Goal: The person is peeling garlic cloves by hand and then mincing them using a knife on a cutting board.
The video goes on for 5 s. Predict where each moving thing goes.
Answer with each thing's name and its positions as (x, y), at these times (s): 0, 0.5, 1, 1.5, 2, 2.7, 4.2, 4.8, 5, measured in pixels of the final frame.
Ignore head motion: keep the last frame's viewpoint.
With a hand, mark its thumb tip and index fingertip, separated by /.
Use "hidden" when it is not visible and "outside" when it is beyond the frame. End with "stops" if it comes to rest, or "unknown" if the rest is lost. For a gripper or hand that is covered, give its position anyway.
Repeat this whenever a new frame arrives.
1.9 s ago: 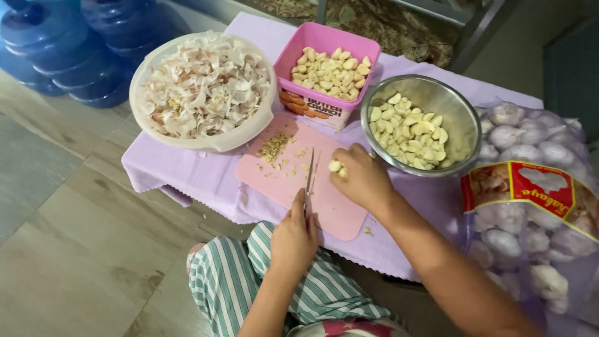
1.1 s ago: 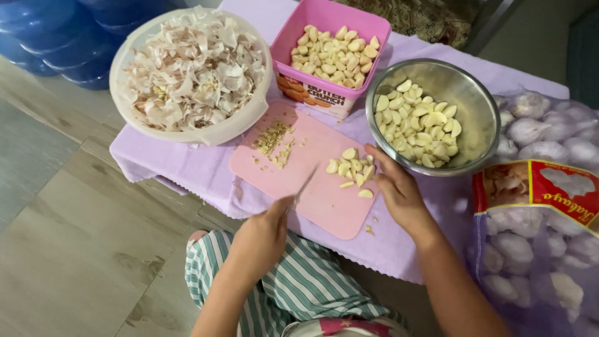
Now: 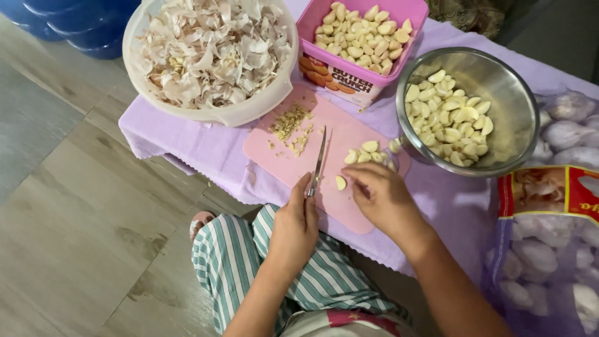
peeled garlic clove: (341, 183) (337, 178) hidden hidden hidden hidden (343, 143) (341, 100) hidden
left hand: (310, 201)/(310, 176) (315, 203)/(313, 177) (317, 203)/(320, 177) (317, 207)/(322, 181) (319, 208)/(323, 179) (313, 207)/(315, 182) (312, 197)/(304, 164) stops
right hand: (353, 186)/(339, 171) (338, 184)/(332, 167) (337, 170)/(332, 167) (337, 165)/(332, 162) (337, 167)/(333, 163) (352, 155)/(346, 149) (339, 152)/(340, 129) (336, 126)/(336, 105) (362, 38)/outside

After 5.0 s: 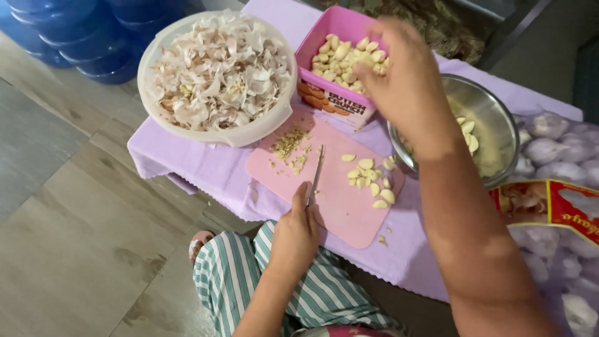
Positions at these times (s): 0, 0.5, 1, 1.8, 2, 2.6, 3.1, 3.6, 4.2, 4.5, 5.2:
peeled garlic clove: hidden (349, 180) (327, 170) (330, 167) (329, 171) hidden hidden hidden hidden hidden hidden
peeled garlic clove: (348, 157) (348, 157) hidden hidden hidden (345, 157) (335, 163) (336, 162) (330, 168) hidden hidden
left hand: (313, 209)/(307, 183) (314, 210)/(308, 186) (313, 210)/(309, 187) (312, 213)/(316, 189) (311, 208)/(315, 187) (311, 207)/(307, 181) (315, 211)/(321, 190) (314, 213)/(320, 189) (314, 209)/(319, 189) (312, 208)/(310, 182) (315, 210)/(313, 189)
right hand: (357, 68)/(363, 32) (348, 176)/(345, 174) (328, 168)/(323, 164) (333, 172)/(328, 163) (331, 177)/(327, 165) (349, 162)/(346, 153) (337, 169)/(336, 162) (337, 168)/(336, 161) (334, 174)/(335, 165) (362, 68)/(346, 75) (350, 185)/(348, 180)

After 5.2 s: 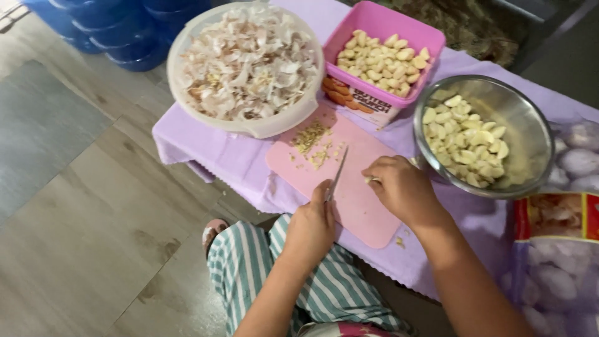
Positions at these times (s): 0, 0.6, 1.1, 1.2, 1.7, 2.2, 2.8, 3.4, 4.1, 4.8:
small paring knife: (337, 175) (336, 175) (337, 176) (336, 177) (333, 175) (417, 190) (352, 186) (346, 185) stops
peeled garlic clove: hidden (376, 183) (375, 182) (374, 183) (353, 176) (356, 177) (361, 179) (353, 178) hidden hidden
left hand: (332, 205)/(331, 185) (330, 204)/(327, 182) (332, 207)/(331, 186) (332, 206)/(330, 187) (328, 206)/(326, 187) (403, 222)/(406, 199) (341, 219)/(343, 198) (337, 215)/(341, 197) (335, 216)/(334, 196) (335, 216)/(334, 197)
right hand: (369, 183)/(367, 178) (382, 88)/(380, 78) (374, 184)/(368, 180) (377, 186)/(369, 181) (353, 181)/(349, 172) (435, 203)/(436, 194) (364, 181)/(364, 177) (356, 181)/(354, 175) (389, 169)/(383, 171) (361, 177)/(357, 169)

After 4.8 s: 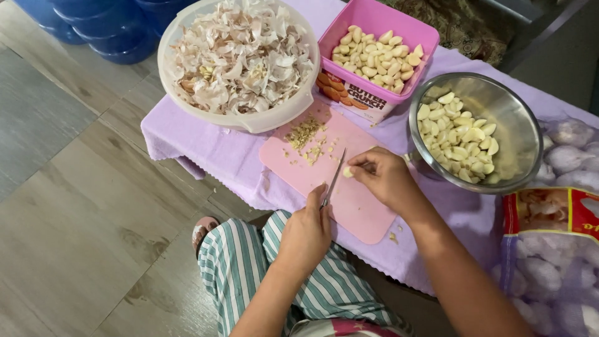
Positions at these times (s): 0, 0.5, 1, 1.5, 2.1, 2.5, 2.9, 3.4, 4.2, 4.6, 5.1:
small paring knife: (333, 180) (334, 182) (343, 190) (347, 186) (333, 190) (329, 186) (335, 194) (338, 191) (354, 186) (329, 174) (330, 178)
peeled garlic clove: (348, 172) (353, 176) (359, 180) (360, 184) (363, 184) (365, 184) (364, 188) (363, 188) hidden hidden hidden
peeled garlic clove: hidden (372, 150) (372, 150) (372, 150) (373, 147) (348, 181) (348, 181) (350, 183) hidden hidden hidden
left hand: (327, 210)/(326, 191) (327, 212)/(327, 192) (325, 224)/(331, 199) (328, 216)/(335, 196) (302, 225)/(318, 198) (309, 223)/(317, 197) (315, 232)/(323, 207) (310, 235)/(325, 204) (341, 216)/(342, 194) (320, 206)/(320, 180) (320, 211)/(318, 183)
right hand: (352, 170)/(348, 163) (353, 182)/(353, 172) (360, 184)/(356, 176) (353, 189)/(357, 180) (372, 148)/(365, 142) (348, 182)/(349, 175) (349, 184)/(350, 182) (347, 187)/(349, 182) (377, 78)/(376, 41) (365, 165)/(360, 156) (357, 166)/(350, 158)

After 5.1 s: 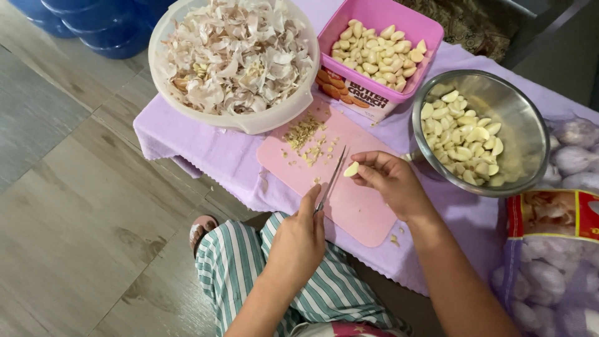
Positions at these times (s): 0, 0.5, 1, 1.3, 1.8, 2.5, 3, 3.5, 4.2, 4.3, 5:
small paring knife: (330, 182) (333, 191) (335, 186) (332, 183) (322, 177) (332, 187) (343, 194) (346, 192) (338, 189) (338, 190) (347, 191)
peeled garlic clove: hidden hidden hidden hidden hidden (356, 181) (355, 182) (357, 182) (364, 180) (365, 180) (373, 177)
peeled garlic clove: hidden hidden hidden hidden hidden hidden hidden hidden (374, 173) (374, 173) (358, 177)
left hand: (320, 216)/(318, 186) (318, 226)/(321, 197) (315, 221)/(324, 197) (319, 225)/(326, 196) (314, 213)/(312, 189) (322, 222)/(325, 197) (326, 236)/(333, 204) (323, 235)/(333, 205) (322, 228)/(319, 189) (324, 229)/(319, 190) (328, 229)/(336, 200)
right hand: (358, 168)/(351, 159) (349, 180)/(347, 172) (347, 178)/(347, 172) (348, 173)/(346, 168) (375, 183)/(372, 179) (357, 185)/(352, 175) (355, 184)/(355, 178) (355, 184)/(356, 179) (384, 176)/(376, 165) (377, 175)/(372, 165) (357, 180)/(360, 174)

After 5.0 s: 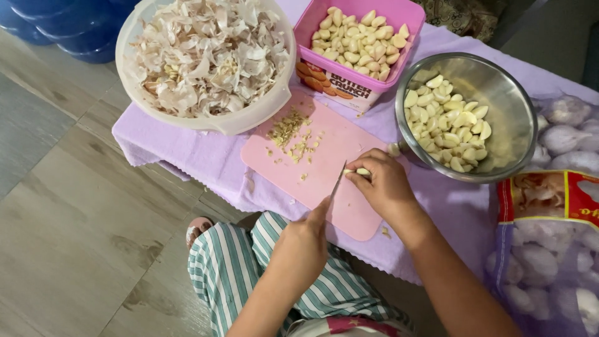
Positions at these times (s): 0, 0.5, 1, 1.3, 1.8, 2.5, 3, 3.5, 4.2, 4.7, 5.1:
small paring knife: (336, 187) (325, 181) (326, 183) (331, 186) (334, 186) (316, 183) (332, 189) (343, 189) (334, 187) (343, 187) (344, 188)
peeled garlic clove: (377, 190) (377, 190) (349, 180) (344, 174) (343, 175) hidden hidden hidden hidden hidden hidden
peeled garlic clove: hidden hidden hidden hidden hidden (390, 186) hidden hidden (390, 181) (357, 178) (358, 178)
left hand: (319, 227)/(325, 197) (319, 212)/(311, 180) (320, 214)/(314, 187) (315, 230)/(319, 197) (313, 241)/(324, 198) (308, 216)/(299, 182) (314, 230)/(318, 200) (322, 231)/(330, 201) (322, 220)/(318, 186) (323, 234)/(331, 200) (323, 236)/(331, 203)
right hand: (347, 174)/(349, 168) (411, 176)/(404, 183) (353, 193)/(353, 175) (350, 179)/(349, 169) (344, 180)/(346, 174) (369, 72)/(371, 72) (355, 182)/(353, 173) (357, 181)/(356, 175) (391, 191)/(394, 181) (357, 184)/(358, 174) (356, 184)/(357, 174)

